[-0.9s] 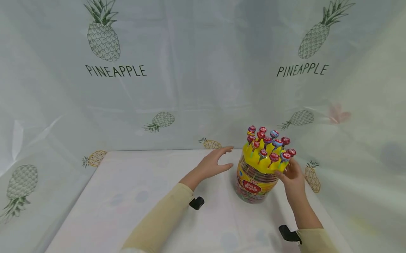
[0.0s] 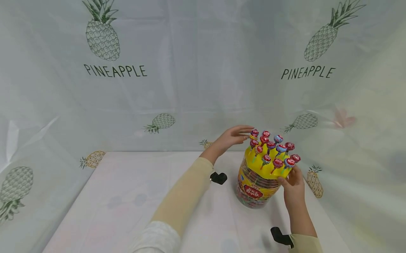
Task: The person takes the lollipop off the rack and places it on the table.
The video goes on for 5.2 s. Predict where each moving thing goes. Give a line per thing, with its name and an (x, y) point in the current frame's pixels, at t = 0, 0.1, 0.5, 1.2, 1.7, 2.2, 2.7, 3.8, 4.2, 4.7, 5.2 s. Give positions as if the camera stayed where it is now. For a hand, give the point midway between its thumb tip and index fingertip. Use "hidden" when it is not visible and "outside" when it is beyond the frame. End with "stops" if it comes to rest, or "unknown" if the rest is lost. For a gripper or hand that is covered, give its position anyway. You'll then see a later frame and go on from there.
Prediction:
purple lollipop: (254, 132) (254, 132) (255, 133) (249, 124) (234, 136) (225, 156) (219, 176) (221, 184) (221, 184) (221, 184) (226, 186)
left hand: (254, 133) (256, 133) (257, 134) (253, 127) (238, 139) (228, 160) (222, 180) (225, 190) stops

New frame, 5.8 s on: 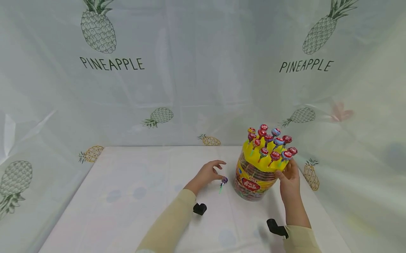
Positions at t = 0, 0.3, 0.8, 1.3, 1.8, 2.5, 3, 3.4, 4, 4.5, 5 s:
orange lollipop: (251, 131) (251, 131) (251, 131) (252, 131) (251, 131) (239, 129) (227, 148) (220, 161) (216, 174) (216, 176) (213, 177)
left hand: (228, 172) (236, 154) (246, 138) (253, 135) (254, 136) (242, 133) (230, 151) (223, 164) (220, 179) (219, 182) (218, 183)

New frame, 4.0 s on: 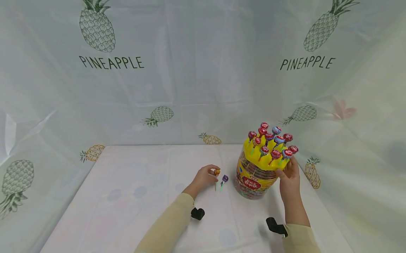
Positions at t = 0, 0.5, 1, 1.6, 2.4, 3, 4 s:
left hand: (220, 177) (220, 181) (218, 181) (218, 179) (228, 181) (223, 178) (236, 142)

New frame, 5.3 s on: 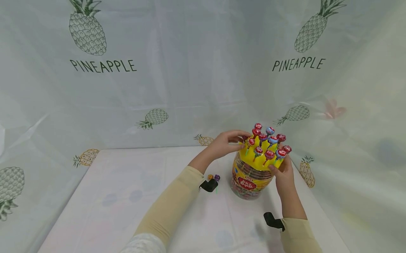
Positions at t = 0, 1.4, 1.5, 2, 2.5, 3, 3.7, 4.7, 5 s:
dark red lollipop: (246, 137) (214, 149) (212, 154) (205, 168) (201, 176) (202, 177) stops
left hand: (250, 141) (218, 154) (216, 158) (207, 172) (205, 181) (205, 182) (207, 182) (210, 164) (223, 153)

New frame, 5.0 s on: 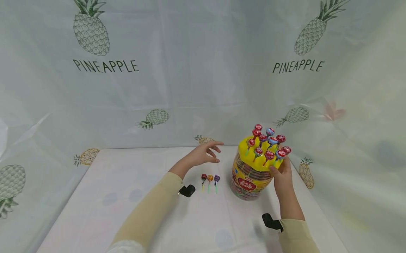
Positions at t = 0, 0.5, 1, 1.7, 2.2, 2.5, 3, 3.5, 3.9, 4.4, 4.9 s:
orange lollipop with red top: (251, 143) (251, 143) (251, 144) (243, 138) (220, 152) (210, 163) (198, 172) (195, 177) stops
left hand: (224, 154) (245, 147) (253, 152) (245, 145) (223, 158) (212, 167) (201, 178) (198, 182) stops

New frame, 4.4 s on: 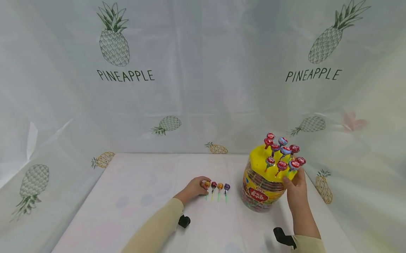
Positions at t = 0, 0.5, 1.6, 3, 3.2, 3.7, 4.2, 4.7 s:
left hand: (211, 190) (211, 190) (210, 183) (212, 188) (211, 188) (229, 170) (260, 165) (273, 171)

